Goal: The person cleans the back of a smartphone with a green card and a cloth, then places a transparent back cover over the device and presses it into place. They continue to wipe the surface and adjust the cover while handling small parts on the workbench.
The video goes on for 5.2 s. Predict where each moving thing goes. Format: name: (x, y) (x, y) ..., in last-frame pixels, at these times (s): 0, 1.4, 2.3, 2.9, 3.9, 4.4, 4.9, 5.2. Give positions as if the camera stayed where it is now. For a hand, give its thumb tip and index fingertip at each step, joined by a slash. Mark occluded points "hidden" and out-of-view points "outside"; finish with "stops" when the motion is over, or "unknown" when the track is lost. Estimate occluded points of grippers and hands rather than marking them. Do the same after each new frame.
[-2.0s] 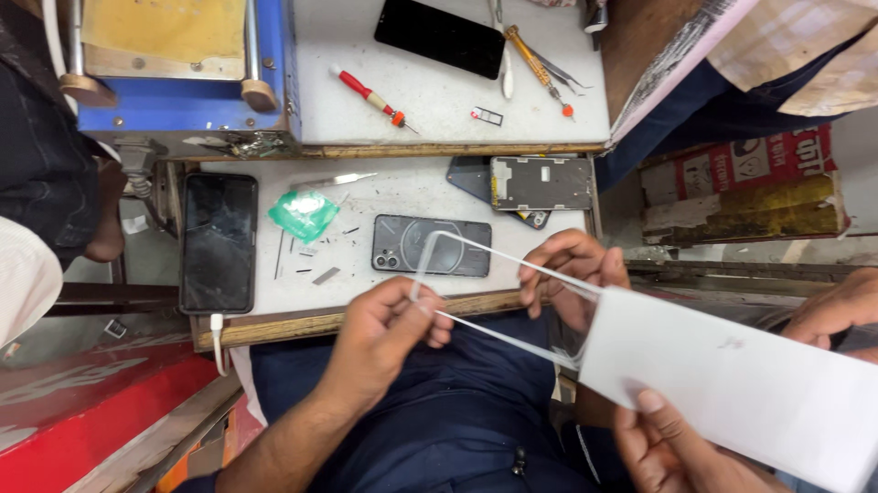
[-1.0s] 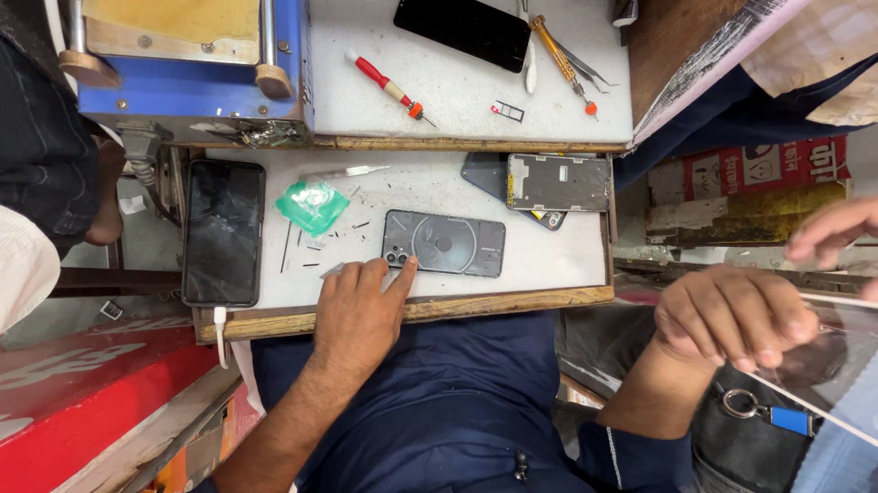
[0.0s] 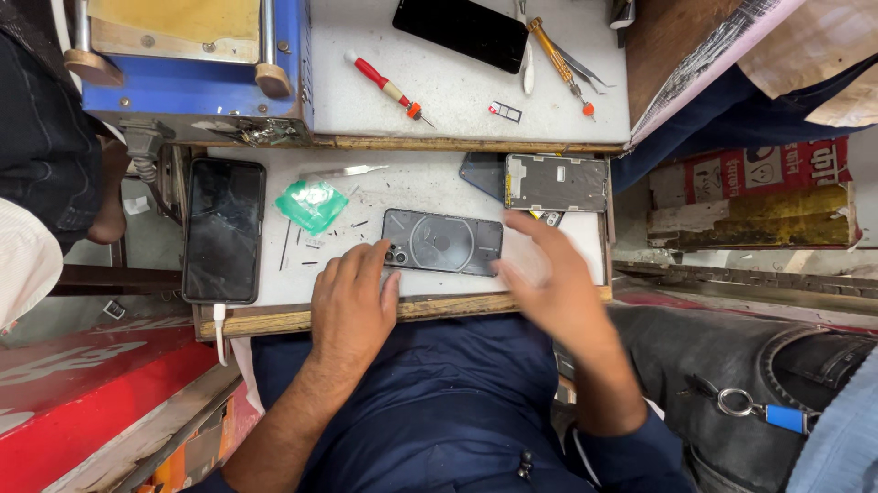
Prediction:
dark grey smartphone with ring pattern on its back: (442, 242) (454, 230) (456, 220) stops
left hand: (396, 279)/(383, 241) (442, 244)/(413, 190) (441, 226)/(425, 187) (439, 220)/(428, 193) (440, 222)/(426, 188) (439, 221)/(425, 186) (428, 223)/(424, 180) (420, 213)/(423, 187)
right hand: (514, 264)/(519, 224) (460, 247)/(462, 206) (460, 237)/(458, 194) (455, 237)/(460, 189) (456, 235)/(460, 186) (455, 234)/(462, 183) (462, 229)/(466, 187) (466, 227)/(464, 192)

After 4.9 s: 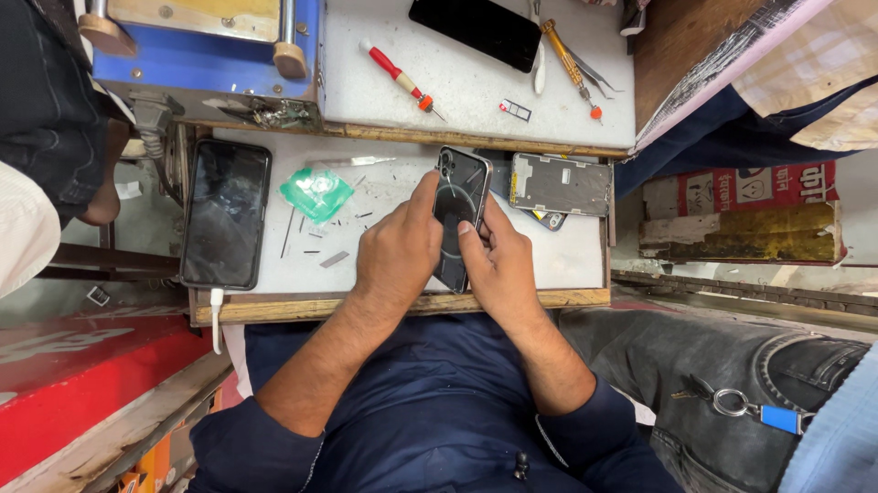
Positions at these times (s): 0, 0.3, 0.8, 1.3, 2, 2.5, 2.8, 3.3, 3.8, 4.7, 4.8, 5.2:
dark grey smartphone with ring pattern on its back: (457, 218) (457, 218) (461, 214) (462, 219) (458, 223) (464, 218) (469, 215) (452, 228) (439, 246) (443, 244) (451, 240) (460, 241)
clear glass shard with black ring and edge strip: hidden hidden (416, 185) (409, 186) (402, 190) (370, 185) hidden hidden hidden hidden hidden (361, 214)
left hand: (429, 220)/(428, 176) (422, 209)/(427, 183) (416, 201)/(419, 192) (408, 204)/(420, 205) (407, 210)/(412, 214) (377, 199)/(377, 204) (324, 209)/(318, 198) (397, 238)/(382, 206) (428, 226)/(427, 199) (421, 211)/(411, 178) (385, 201)/(369, 163) (284, 240)/(280, 225)
right hand: (463, 227)/(469, 185) (467, 226)/(467, 191) (481, 214)/(471, 186) (476, 214)/(468, 187) (464, 219)/(465, 194) (475, 214)/(476, 185) (479, 213)/(481, 181) (466, 225)/(460, 193) (444, 237)/(436, 198) (449, 233)/(436, 195) (458, 228)/(442, 190) (464, 229)/(439, 201)

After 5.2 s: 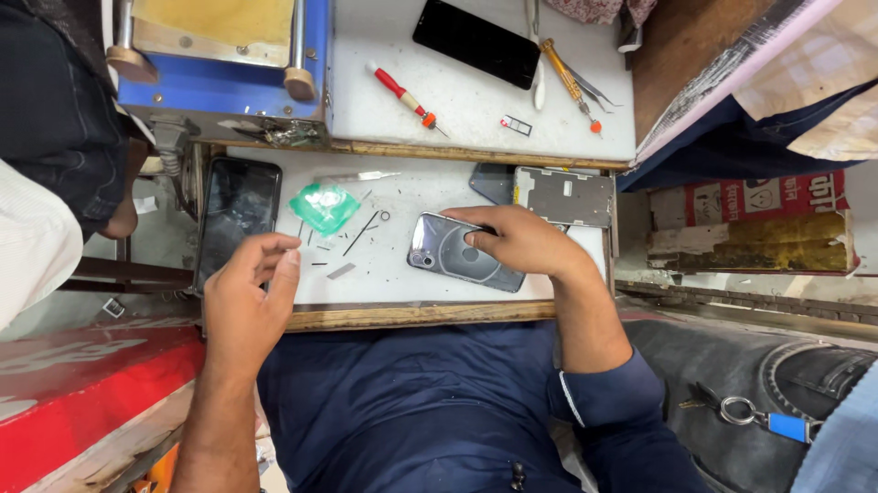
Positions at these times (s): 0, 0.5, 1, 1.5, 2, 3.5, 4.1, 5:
dark grey smartphone with ring pattern on its back: (465, 252) (467, 247) (466, 245) (467, 245) (467, 245) (466, 246) (466, 245) (479, 270)
green plastic card: (324, 208) (324, 208) (330, 206) (349, 216) (413, 215) (395, 254) (363, 265) (441, 277)
left hand: (293, 252)/(289, 238) (310, 223)/(300, 205) (327, 215)/(299, 166) (341, 218)/(339, 202) (402, 220)/(404, 205) (386, 257)/(389, 247) (365, 269)/(364, 251) (429, 279)/(448, 270)
right hand: (469, 241)/(444, 213) (449, 264)/(457, 225) (443, 260)/(453, 230) (443, 258)/(453, 230) (444, 255)/(453, 230) (515, 269)/(521, 245) (460, 271)/(462, 217) (505, 269)/(514, 239)

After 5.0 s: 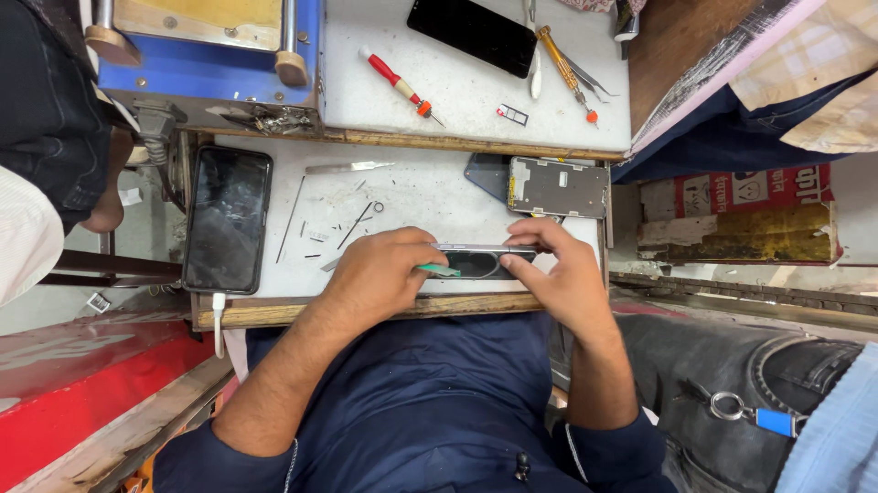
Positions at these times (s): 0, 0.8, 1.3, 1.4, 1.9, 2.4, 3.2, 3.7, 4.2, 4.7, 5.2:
dark grey smartphone with ring pattern on its back: (473, 262) (450, 201) (439, 205) stops
green plastic card: (438, 268) (380, 234) (389, 238) (386, 233) (396, 232) (401, 232) (416, 240) (437, 231) (445, 242) (445, 240) (438, 250)
left hand: (423, 271)/(442, 262) (373, 235)/(380, 219) (371, 244)/(391, 226) (377, 239)/(390, 221) (398, 232)/(397, 219) (398, 235)/(401, 223) (412, 243)/(419, 230) (427, 237)/(429, 228) (423, 245)/(424, 239) (417, 248)/(428, 234) (414, 254)/(425, 242)
right hand: (500, 261)/(508, 231) (454, 203)/(454, 170) (446, 210)/(447, 177) stops

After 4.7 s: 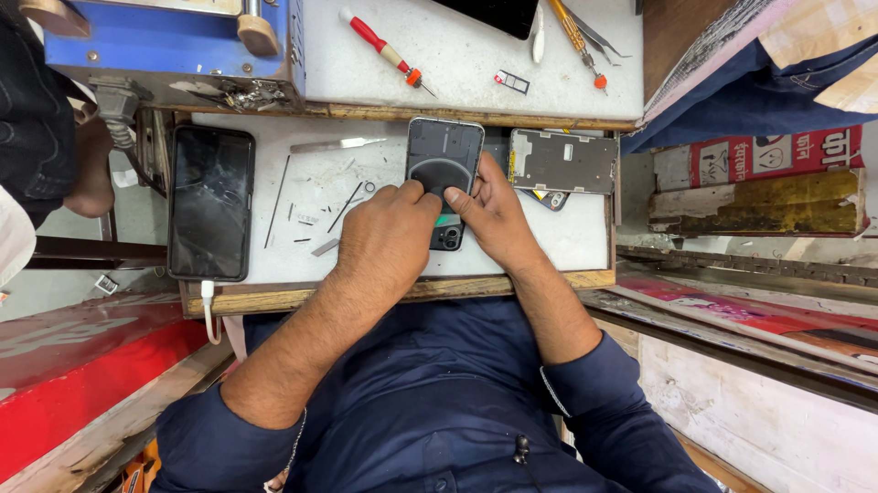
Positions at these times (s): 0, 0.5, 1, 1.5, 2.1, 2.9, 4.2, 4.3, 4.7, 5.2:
dark grey smartphone with ring pattern on its back: (442, 183) (443, 184) (441, 185) (441, 186) (447, 178) (457, 203) (463, 213) stops
green plastic card: (444, 219) (437, 229) (426, 236) (424, 264) (337, 238) (272, 199) (257, 176) stops
left hand: (415, 228)/(426, 213) (412, 234)/(423, 221) (413, 243)/(423, 226) (409, 261)/(423, 246) (343, 241)/(343, 224) (278, 199)/(260, 180) (403, 200)/(393, 168) stops
right hand: (447, 193)/(447, 153) (447, 192)/(448, 156) (446, 193)/(447, 156) (446, 195)/(446, 157) (453, 181)/(454, 147) (482, 212)/(475, 178) (492, 233)/(477, 200) (488, 237)/(475, 203) (479, 243)/(480, 208) (484, 234)/(475, 204)

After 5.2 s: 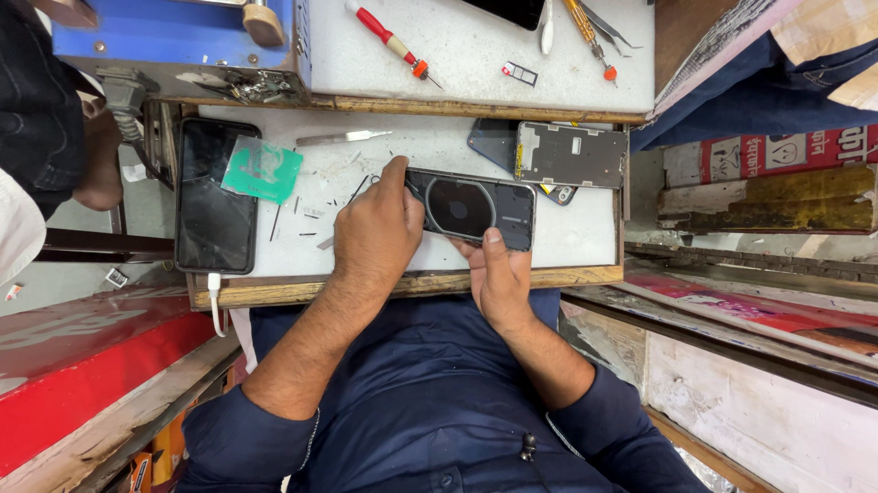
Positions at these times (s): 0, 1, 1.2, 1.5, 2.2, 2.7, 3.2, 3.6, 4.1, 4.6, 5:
dark grey smartphone with ring pattern on its back: (464, 207) (466, 199) (467, 194) (460, 194) (460, 192) (461, 190) (461, 187) (461, 187) (459, 187) (461, 182) (456, 195)
left hand: (408, 194)/(397, 165) (389, 191)/(381, 174) (378, 200)/(382, 183) (387, 230)/(403, 209) (387, 220)/(401, 216) (393, 217)/(408, 208) (388, 216)/(406, 208) (385, 218)/(407, 212) (403, 252)/(400, 216) (382, 223)/(371, 200) (362, 209)/(367, 205)
right hand: (491, 229)/(482, 198) (496, 215)/(482, 188) (502, 206)/(488, 182) (496, 206)/(478, 184) (495, 203)/(478, 184) (495, 200)/(482, 179) (498, 193)/(486, 171) (497, 193)/(486, 171) (496, 195)/(484, 172) (502, 199)/(478, 171) (505, 218)/(479, 180)

